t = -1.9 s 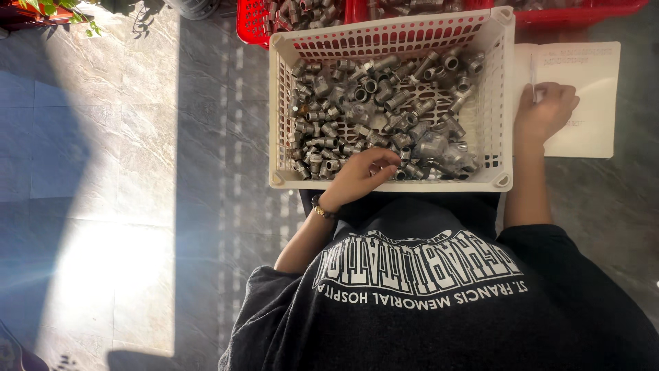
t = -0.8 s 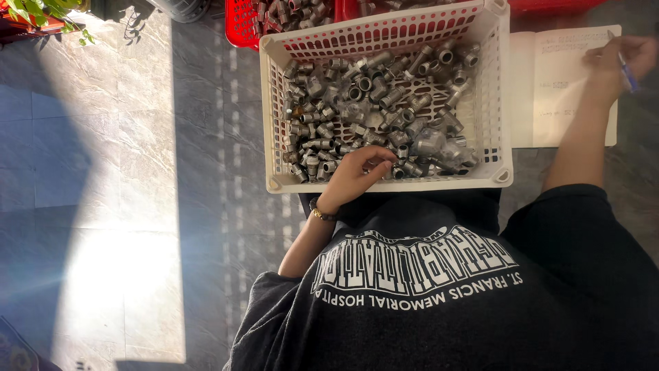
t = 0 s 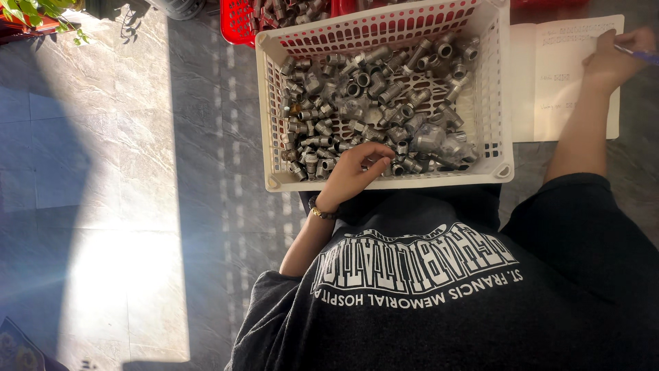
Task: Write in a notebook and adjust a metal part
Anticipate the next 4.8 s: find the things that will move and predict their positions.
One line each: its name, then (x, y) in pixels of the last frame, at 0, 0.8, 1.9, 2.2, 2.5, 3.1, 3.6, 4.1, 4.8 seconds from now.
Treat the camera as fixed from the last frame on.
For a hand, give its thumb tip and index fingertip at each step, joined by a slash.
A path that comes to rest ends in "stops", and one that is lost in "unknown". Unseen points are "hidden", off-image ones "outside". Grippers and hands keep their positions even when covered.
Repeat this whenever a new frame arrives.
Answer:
blue ballpoint pen: (630, 52) (534, 68) (525, 73) stops
silver threaded pipe fitting: hidden hidden (323, 80) (395, 64) (396, 63) (394, 66) (395, 82) (394, 70) (395, 83)
left hand: (388, 159)/(394, 156) (390, 160)/(395, 156) (316, 85)/(311, 95) (385, 73)/(377, 74) (389, 75)/(383, 59) (390, 79)/(389, 54) (393, 87)/(399, 65) (389, 84)/(389, 62) (400, 91)/(398, 73)
right hand: (615, 29)/(621, 40) (551, 57)/(531, 48) (520, 16)/(511, 9) (410, 73)/(416, 27) (399, 74)/(399, 48) (397, 76)/(401, 52) (388, 94)/(389, 70) (398, 84)/(400, 60) (397, 91)/(386, 74)

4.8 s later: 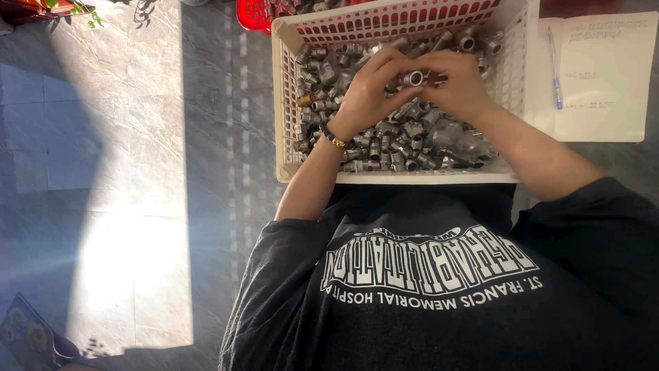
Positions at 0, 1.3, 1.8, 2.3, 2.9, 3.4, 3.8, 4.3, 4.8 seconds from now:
blue ballpoint pen: (555, 68) (555, 68) (555, 68) (558, 56) (562, 42) (622, 39) outside outside outside
silver threaded pipe fitting: (415, 78) (417, 61) hidden hidden hidden hidden hidden hidden hidden
left hand: (420, 87)/(420, 68) (408, 73)/(407, 54) unknown
right hand: (415, 86)/(405, 68) (423, 73)/(425, 53) (424, 59)/(423, 57) (547, 20)/(552, 11) (563, 50)/(567, 50) outside outside (645, 24)/(646, 43) (642, 28)/(648, 42)

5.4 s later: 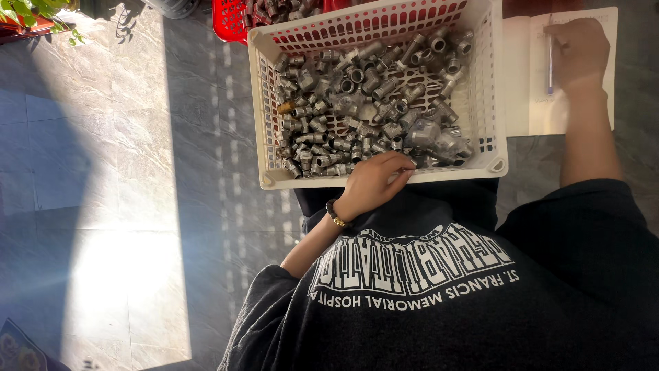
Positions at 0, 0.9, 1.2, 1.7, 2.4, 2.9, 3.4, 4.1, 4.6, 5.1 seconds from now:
blue ballpoint pen: (551, 54) (526, 56) stops
brass pipe fitting: (286, 107) hidden hidden (361, 74) (383, 63) (388, 75) (385, 72) (380, 82) (383, 64) (385, 64)
left hand: (409, 172)/(412, 168) (293, 110)/(299, 116) (291, 103)/(296, 108) (351, 79)/(362, 63) (380, 74)/(381, 52) (388, 83)/(390, 60) (383, 80)/(386, 60) (389, 88)/(389, 68) (378, 77)/(378, 58) (378, 77)/(378, 54)
right hand: (568, 37)/(548, 26) (539, 31)/(527, 25) (511, 27)/(496, 30) (387, 73)/(386, 45) (385, 76)/(389, 50) (382, 91)/(383, 64) (386, 91)/(388, 61) (379, 81)/(383, 71) (387, 74)/(391, 50) (394, 78)/(395, 53)

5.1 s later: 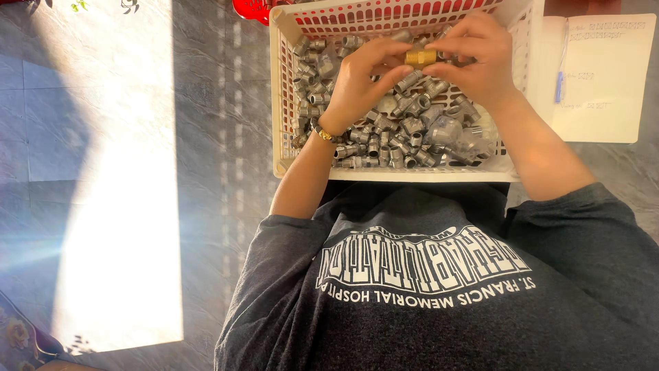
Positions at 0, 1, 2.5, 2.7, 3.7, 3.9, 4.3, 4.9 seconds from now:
blue ballpoint pen: (561, 63) (561, 63) (561, 63) (561, 63) outside outside outside outside
left hand: (410, 71)/(412, 46) (406, 67)/(407, 43) (421, 149)/(429, 134) (419, 172)/(425, 160) (423, 169)/(423, 160) stops
right hand: (424, 73)/(427, 46) (418, 71)/(424, 44) (587, 10)/(596, 5) (564, 48)/(582, 42) unknown

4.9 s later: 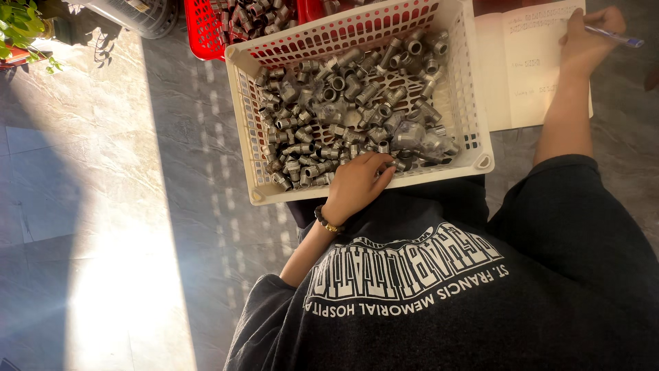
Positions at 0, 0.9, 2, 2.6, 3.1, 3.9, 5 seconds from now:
blue ballpoint pen: (608, 35) (559, 44) (501, 65) stops
silver threaded pipe fitting: hidden hidden hidden (318, 90) (365, 76) (370, 86) (363, 81)
left hand: (392, 170)/(390, 161) (392, 169)/(391, 160) (282, 122)/(282, 119) (315, 98)/(307, 97) (362, 87)/(358, 68) (365, 94)/(366, 74) (360, 92)/(358, 73)
right hand: (580, 4)/(589, 22) (545, 20)/(552, 26) (395, 100)/(386, 97) (367, 118)/(354, 91) (372, 86)/(370, 63) (366, 102)/(367, 75) (368, 91)/(367, 68)

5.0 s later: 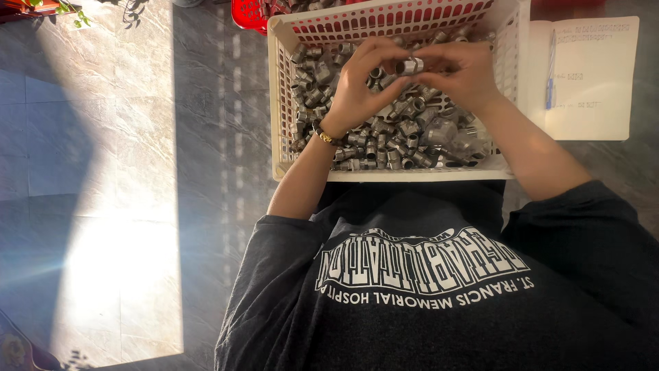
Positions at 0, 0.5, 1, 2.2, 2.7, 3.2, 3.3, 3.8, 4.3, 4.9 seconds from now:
blue ballpoint pen: (551, 70) (551, 70) (551, 70) (551, 70) (551, 70) (551, 70) (551, 67) (549, 53) (584, 59) outside
right hand: (410, 78)/(414, 55) (405, 82)/(406, 65) (417, 76)/(420, 52) (416, 70)/(420, 42) (415, 62)/(412, 58) (482, 10)/(479, 7) outside (541, 76)/(542, 64) (589, 69)/(572, 44) outside/(648, 33)

